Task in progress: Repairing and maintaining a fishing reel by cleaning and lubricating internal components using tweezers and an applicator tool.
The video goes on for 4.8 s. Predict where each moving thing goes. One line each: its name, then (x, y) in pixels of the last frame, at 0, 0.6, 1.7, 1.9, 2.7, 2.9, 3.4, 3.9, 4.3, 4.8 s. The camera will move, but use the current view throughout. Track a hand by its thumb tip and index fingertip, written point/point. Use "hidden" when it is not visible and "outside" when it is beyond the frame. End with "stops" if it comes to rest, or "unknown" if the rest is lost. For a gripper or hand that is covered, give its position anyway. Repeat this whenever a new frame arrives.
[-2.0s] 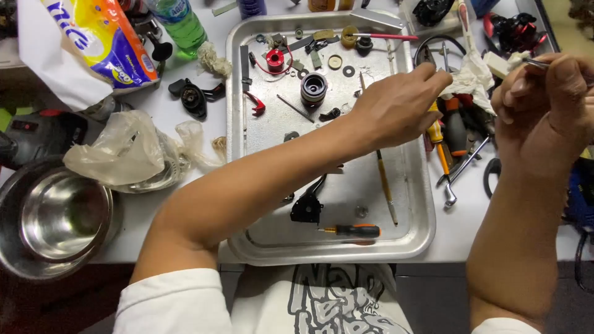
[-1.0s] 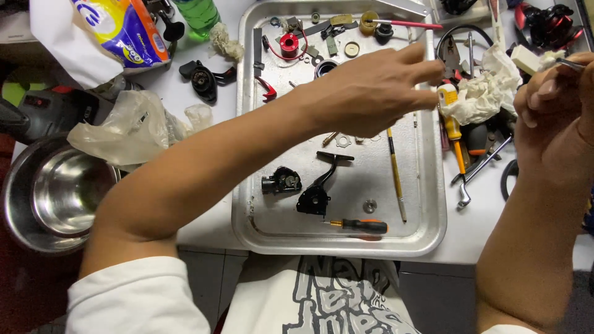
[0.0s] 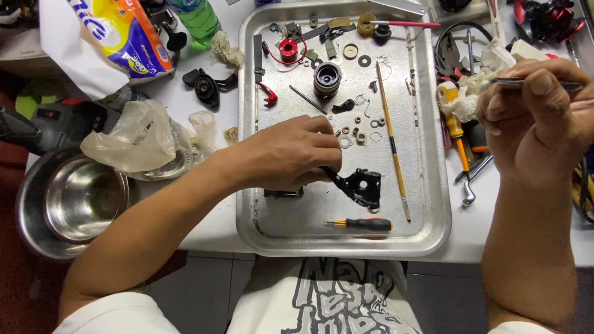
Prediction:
black fishing reel body: (358, 186) (350, 129) (340, 135) (338, 136) (330, 150) (333, 152) (335, 154) (335, 161) (332, 161) (324, 154)
metal tweezers: (533, 83) (447, 131) (417, 142) (415, 142) (394, 143) (399, 142) (400, 142) (397, 139) (395, 143) (414, 147)
small white tissue wad: hidden (400, 151) (378, 163) (376, 164) (359, 163) (362, 162) (363, 161) (358, 154) (353, 158) (376, 173)
left hand: (329, 185)/(335, 172) (337, 164)/(339, 135) (320, 165)/(337, 142) (319, 171)/(342, 139) (320, 149)/(341, 140) (323, 154)/(340, 144) (324, 158)/(342, 143) (328, 155)/(351, 138) (337, 171)/(352, 135) (324, 167)/(341, 127)
right hand: (532, 76)/(510, 81) (441, 141)/(428, 133) (412, 148)/(400, 146) (410, 148)/(399, 146) (386, 147)/(377, 147) (391, 147)/(380, 145) (392, 149)/(383, 146) (385, 143)/(382, 144) (385, 148)/(379, 148) (400, 160)/(398, 154)

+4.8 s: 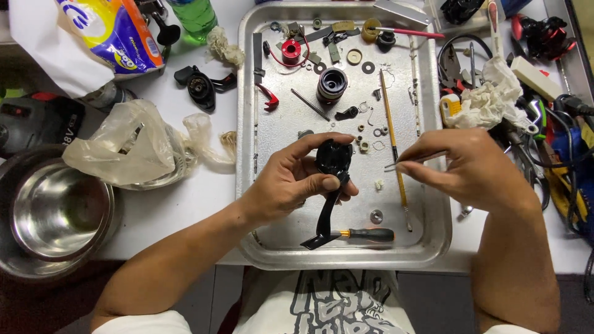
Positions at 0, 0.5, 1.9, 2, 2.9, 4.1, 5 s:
black fishing reel body: (334, 169) (337, 175) (344, 199) stops
metal tweezers: (418, 161) (405, 177) (391, 186) (393, 184) (397, 181) (392, 190) (395, 200)
small white tissue wad: (379, 185) (379, 187) (347, 184) (351, 181) (353, 178) (350, 189) (354, 196)
left hand: (334, 183)/(350, 140) (344, 190)/(352, 148) (359, 213)/(359, 180) (358, 213)/(358, 178) (357, 213)/(360, 177) (358, 219)/(365, 187) (357, 219)/(362, 182)
right hand: (403, 173)/(400, 166) (385, 188)/(389, 182) (365, 192)/(367, 179) (368, 189)/(372, 177) (368, 189)/(373, 175) (370, 193)/(372, 181) (375, 205)/(376, 191)

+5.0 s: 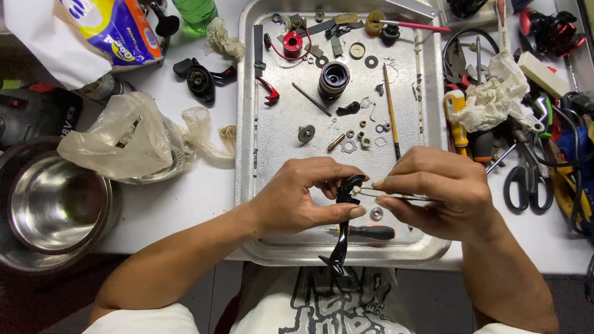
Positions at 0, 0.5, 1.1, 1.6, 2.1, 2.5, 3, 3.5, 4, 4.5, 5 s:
black fishing reel body: (346, 196) (350, 213) (349, 210) (349, 208) (353, 200) (351, 199) (346, 188) stops
metal tweezers: (398, 196) (378, 218) (396, 204) (399, 201) (396, 202) (402, 198) (406, 173) (402, 180) (397, 182) (388, 188) (389, 192)
small white tissue wad: (356, 190) (349, 212) (353, 208) (354, 204) (355, 198) (354, 198) (350, 187) (349, 187) (350, 189) stops
left hand: (359, 214)/(365, 177) (356, 228)/(371, 218) (358, 226)/(378, 202) (357, 224)/(377, 197) (358, 209)/(375, 191) (355, 208)/(373, 186) (353, 199)/(372, 171) (354, 200)/(371, 168) (354, 203)/(369, 169) stops
right hand: (378, 200)/(379, 186) (371, 225)/(368, 208) (376, 215)/(373, 201) (379, 212)/(376, 196) (378, 210)/(374, 192) (383, 213)/(380, 188) (403, 188)/(389, 163) (399, 192)/(382, 164) (388, 196)/(379, 167) (376, 199)/(371, 183) (377, 195)/(370, 187)

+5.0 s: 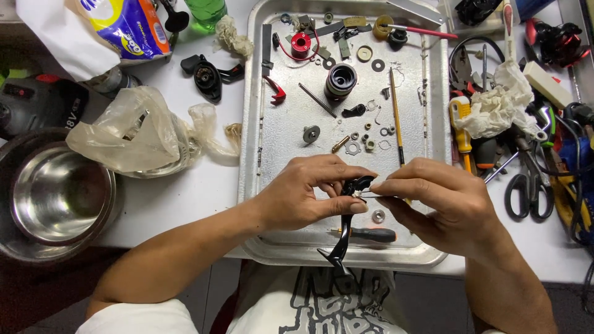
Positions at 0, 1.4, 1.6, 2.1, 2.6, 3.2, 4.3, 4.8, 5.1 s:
metal tweezers: (394, 194) (391, 195) (390, 194) (380, 191) (382, 185) (378, 195) (379, 196) (389, 186) (390, 183)
small white tissue wad: (357, 194) (356, 195) (353, 194) (347, 193) (348, 184) (345, 192) (348, 193) (358, 182) (361, 180)
left hand: (360, 208)/(372, 173) (362, 210)/(373, 189) (361, 208)/(372, 187) (358, 216)/(375, 185) (353, 210)/(375, 171) (354, 208)/(370, 183) stops
right hand: (382, 197)/(376, 189) (376, 200)/(376, 190) (375, 200)/(374, 190) (371, 197)/(362, 186) (375, 186)/(366, 179) (369, 198)/(361, 189) (368, 201)/(361, 191) (381, 186)/(374, 176) (385, 185)/(376, 176)

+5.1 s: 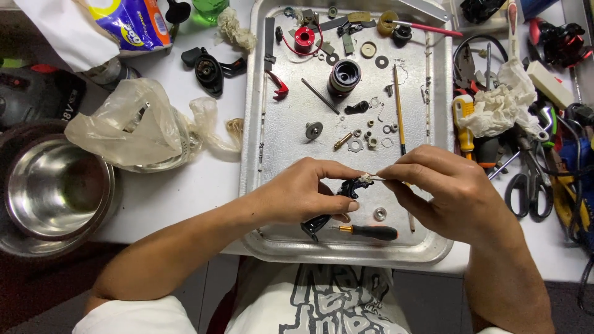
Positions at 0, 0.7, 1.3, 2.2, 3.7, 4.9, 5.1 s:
metal tweezers: (395, 181) (401, 173) (393, 185) (397, 186) (387, 186) stops
small white tissue wad: (366, 177) (369, 174) (360, 182) (365, 183) (355, 184) stops
left hand: (358, 207)/(371, 181) (358, 203)/(372, 180) (359, 211)/(376, 188) (360, 211)/(377, 190) (353, 191)/(378, 183) (361, 204)/(376, 177) (358, 204)/(373, 177)
right hand: (390, 183)/(381, 174) (395, 174)/(388, 167) (382, 186)/(372, 177) (389, 186)/(383, 178) (383, 188)/(377, 178) (380, 190)/(373, 180) (378, 191)/(371, 182)

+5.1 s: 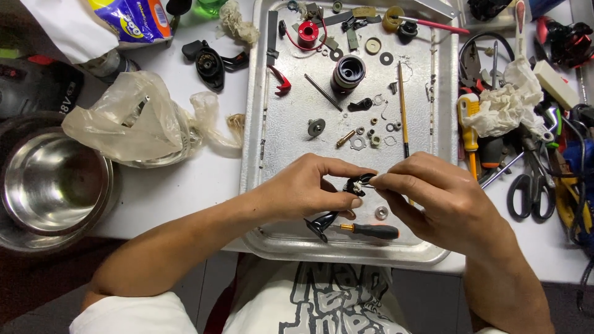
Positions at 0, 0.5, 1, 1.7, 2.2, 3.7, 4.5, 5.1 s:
black fishing reel body: (351, 190) (351, 189) (351, 187) (352, 185) (355, 179) (361, 163) (361, 176) (362, 180)
metal tweezers: (387, 187) (389, 189) (388, 185) (397, 176) (437, 162) (411, 173) stops
small white tissue wad: (357, 186) (357, 186) (357, 183) (365, 173) (400, 161) (379, 173) stops
left hand: (361, 202)/(376, 176) (362, 201)/(378, 176) (362, 199)/(376, 173) (362, 198)/(378, 174) (361, 196)/(382, 162) (349, 184)/(373, 167) (355, 190)/(372, 141) (346, 194)/(367, 137)
right hand: (382, 190)/(375, 181) (381, 191)/(376, 181) (383, 187)/(375, 179) (388, 178)/(385, 168) (421, 164)/(424, 156) (402, 176)/(397, 164) (401, 172)/(395, 163) (397, 176)/(393, 164)

